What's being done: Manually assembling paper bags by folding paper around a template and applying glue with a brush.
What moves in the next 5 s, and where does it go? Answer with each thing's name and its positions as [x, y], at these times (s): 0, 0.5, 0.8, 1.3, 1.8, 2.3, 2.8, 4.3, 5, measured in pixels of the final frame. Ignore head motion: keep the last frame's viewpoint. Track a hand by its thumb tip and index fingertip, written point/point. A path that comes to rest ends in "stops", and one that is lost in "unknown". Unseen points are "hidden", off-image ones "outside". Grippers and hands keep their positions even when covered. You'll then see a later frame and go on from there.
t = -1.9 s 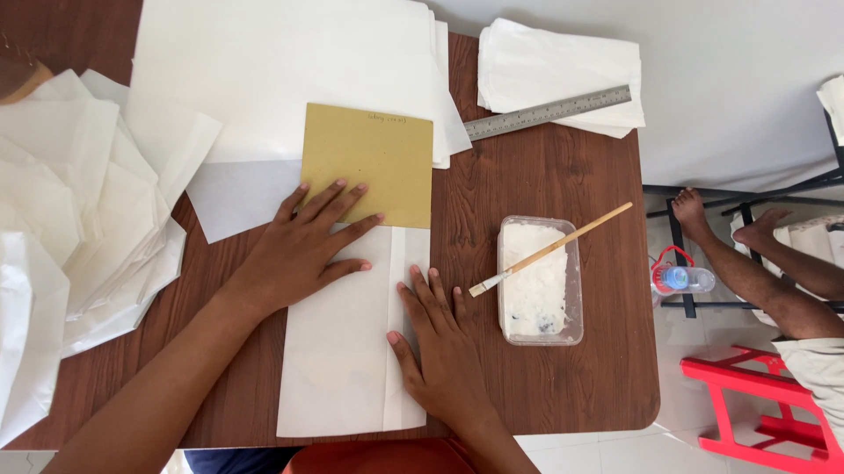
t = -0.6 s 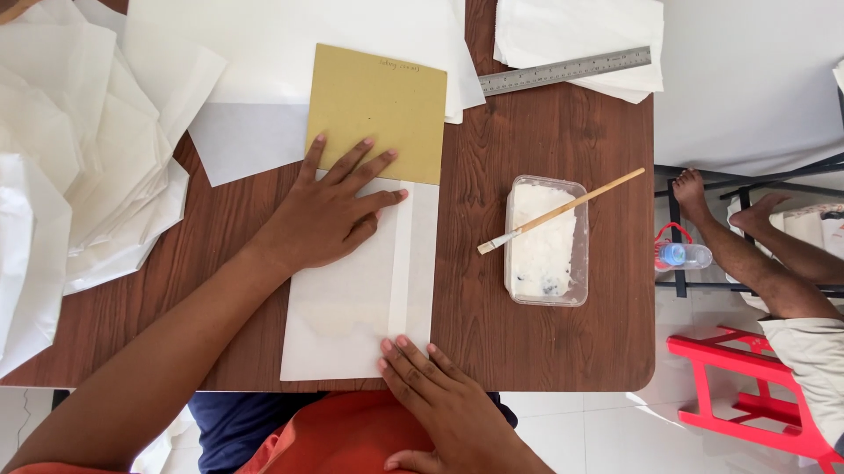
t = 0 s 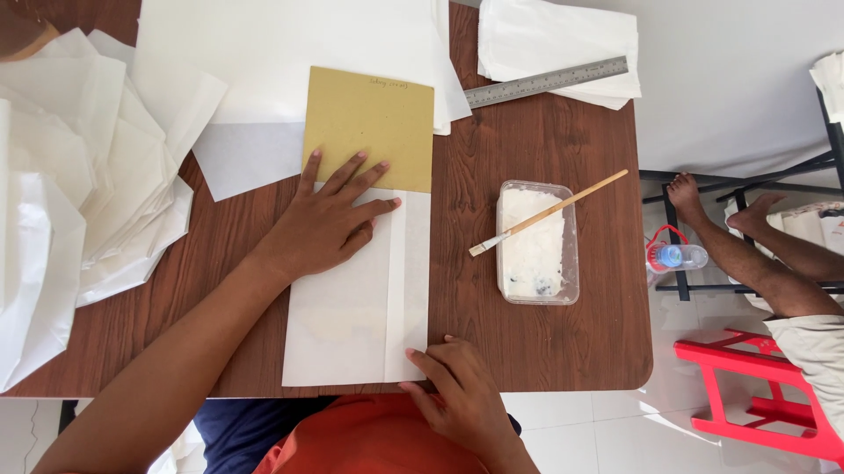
wooden-handled glue brush: [549, 211] [549, 211] [549, 211] [549, 211] [548, 208] [683, 222] [676, 230] [502, 273] [509, 240]
white paper sheet folded around template: [359, 287] [368, 290] [374, 290] [379, 280] stops
left hand: [370, 222]/[393, 206] [372, 220]/[386, 201] [377, 231]/[386, 201] [377, 274]/[382, 213] [358, 306]/[387, 210] [333, 285]/[370, 209] [343, 326]/[375, 211] [381, 327]/[383, 195] [382, 327]/[383, 195]
right hand: [403, 383]/[411, 354] [452, 356]/[454, 330] [456, 351]/[460, 326] [603, 195]/[608, 215] [590, 158]/[592, 192] [729, 224]/[683, 216] [722, 229]/[677, 229] [548, 298]/[540, 286] [542, 227]/[516, 239]

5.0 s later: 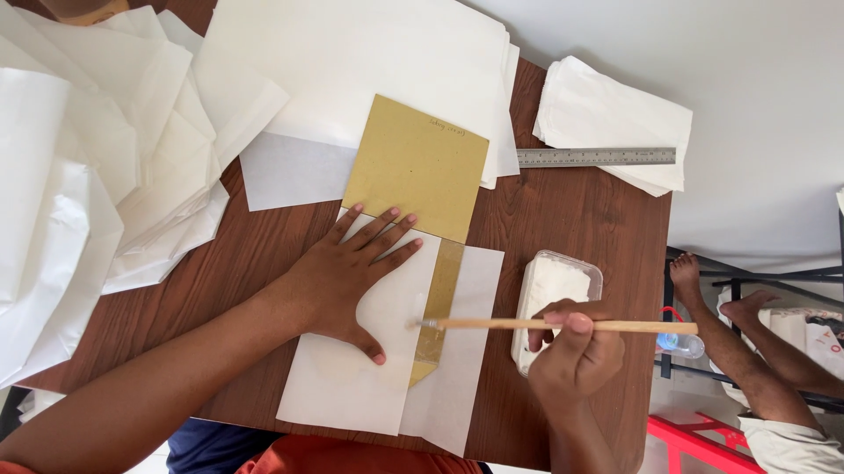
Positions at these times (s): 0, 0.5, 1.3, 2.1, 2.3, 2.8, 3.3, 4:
wooden-handled glue brush: [543, 324] [527, 366] [552, 361] [731, 350] [728, 332] [720, 332] [728, 333] [532, 357]
left hand: [383, 368]/[420, 241] [383, 368]/[421, 241] [383, 367]/[422, 240] [375, 362]/[432, 240] [378, 359]/[438, 241] [370, 356]/[431, 237] [374, 356]/[436, 241] [383, 365]/[432, 243]
right hand: [582, 322]/[548, 322] [549, 382]/[532, 364] [587, 375]/[555, 360] [802, 378]/[736, 353] [781, 354]/[717, 326] [765, 340]/[709, 325] [807, 342]/[744, 332] [556, 377]/[534, 357]

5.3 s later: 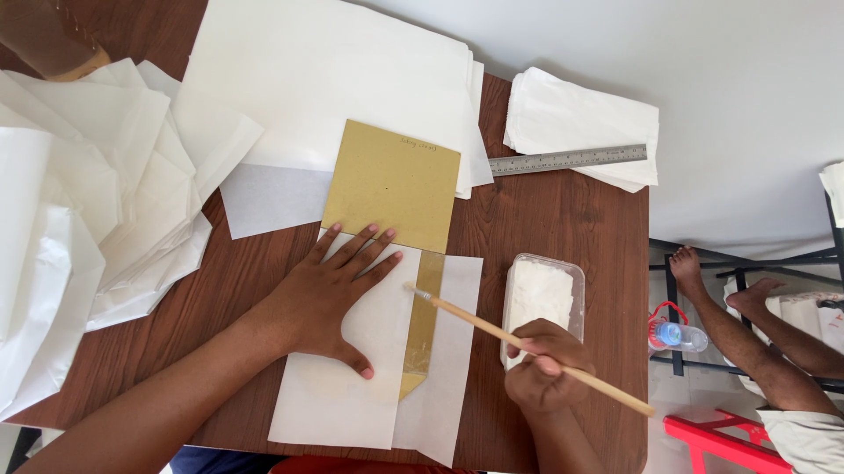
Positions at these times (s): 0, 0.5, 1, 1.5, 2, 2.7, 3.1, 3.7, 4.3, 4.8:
wooden-handled glue brush: [517, 342] [524, 327] [510, 352] [687, 343] [672, 335] [678, 334] [601, 314] [501, 353] [509, 327] [511, 324]
left hand: [373, 383]/[400, 254] [372, 384]/[400, 255] [372, 383]/[402, 254] [360, 376]/[407, 254] [352, 372]/[402, 250] [353, 372]/[406, 252] [363, 378]/[410, 255] [373, 383]/[403, 256] stops
right hand: [550, 366]/[532, 346] [569, 314]/[538, 326] [536, 367]/[514, 349] [741, 372]/[690, 346] [711, 336]/[662, 328] [748, 340]/[686, 332] [685, 324]/[634, 316] [524, 372]/[511, 355] [534, 347]/[517, 327] [541, 341]/[518, 324]

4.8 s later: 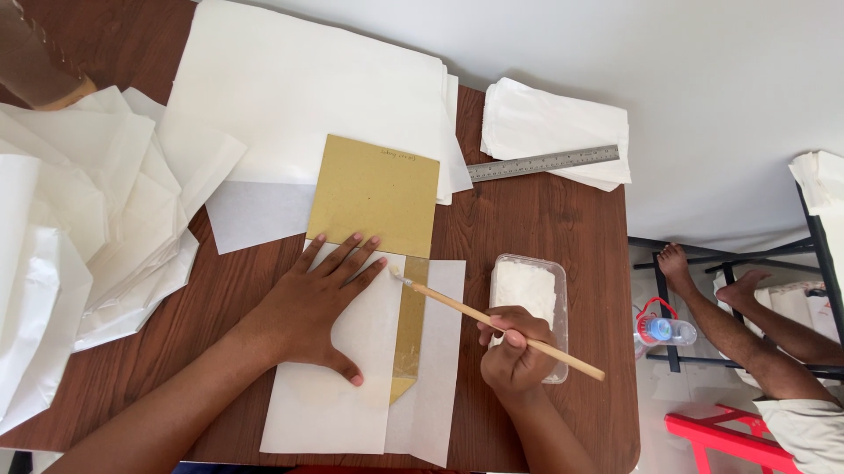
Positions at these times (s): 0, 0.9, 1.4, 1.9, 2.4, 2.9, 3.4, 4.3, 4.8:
wooden-handled glue brush: [491, 321] [530, 335] [656, 313] [678, 327] [579, 321] [513, 384] [510, 381] [505, 387] [511, 373]
right hand: [519, 336]/[498, 322] [576, 337]/[538, 333] [698, 325]/[648, 311] [740, 339]/[680, 325] [660, 314]/[617, 318] [553, 386]/[522, 384] [546, 381]/[514, 378] [537, 380]/[510, 385] [555, 396]/[526, 377]

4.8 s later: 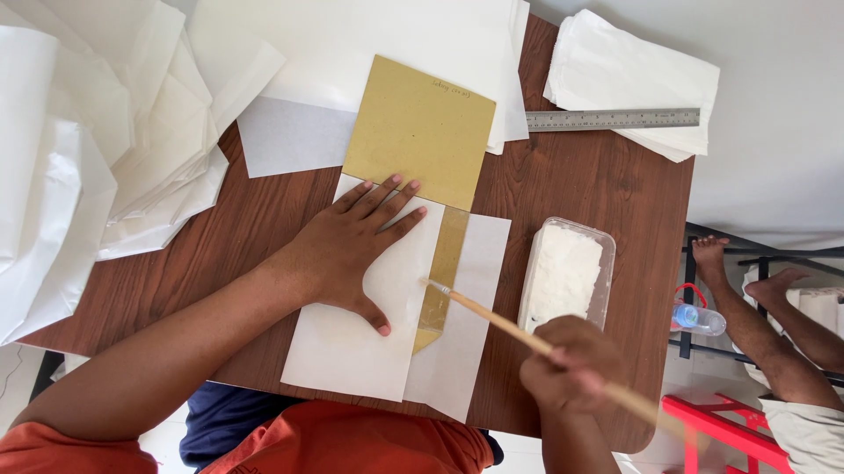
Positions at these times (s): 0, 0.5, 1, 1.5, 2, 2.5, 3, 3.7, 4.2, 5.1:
wooden-handled glue brush: [543, 348] [527, 319] [514, 405] [522, 390] [541, 405] [538, 397] [689, 357] [718, 335] [711, 329] [526, 391]
left hand: [387, 339]/[424, 209] [387, 339]/[423, 209] [387, 340]/[423, 210] [388, 341]/[425, 210] [389, 339]/[427, 209] [388, 340]/[427, 210] [388, 336]/[435, 210] [386, 329]/[437, 206] [385, 324]/[434, 205] [391, 323]/[426, 199]
right hand: [591, 379]/[558, 353] [578, 303]/[538, 317] [551, 448]/[528, 417] [582, 443]/[539, 405] [580, 418]/[537, 408] [568, 419]/[533, 397] [763, 380]/[715, 370] [773, 345]/[725, 337] [804, 354]/[749, 344] [555, 395]/[533, 389]

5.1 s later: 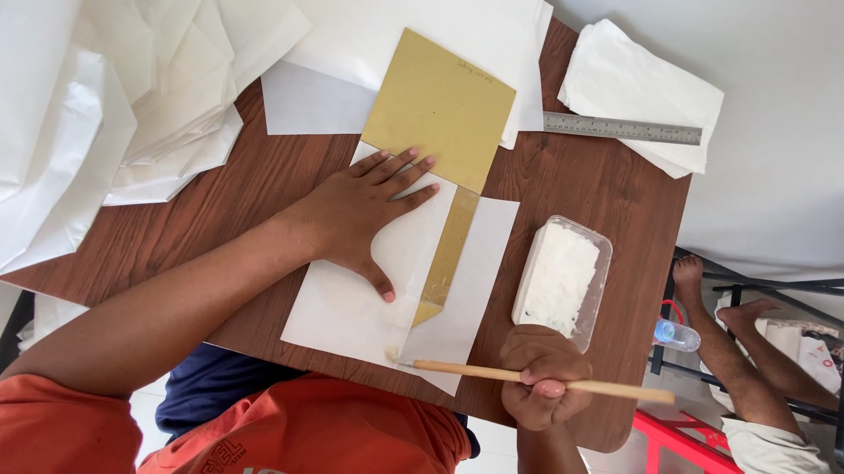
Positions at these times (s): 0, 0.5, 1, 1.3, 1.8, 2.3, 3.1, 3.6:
wooden-handled glue brush: [525, 378] [521, 383] [536, 375] [522, 374] [520, 350] [645, 290] [606, 255] [604, 255]
right hand: [555, 382]/[531, 376] [549, 394]/[528, 383] [582, 393]/[557, 376] [554, 378]/[530, 372] [555, 347]/[530, 348] [718, 306]/[696, 304] [648, 265]/[628, 271] [653, 266]/[615, 272]

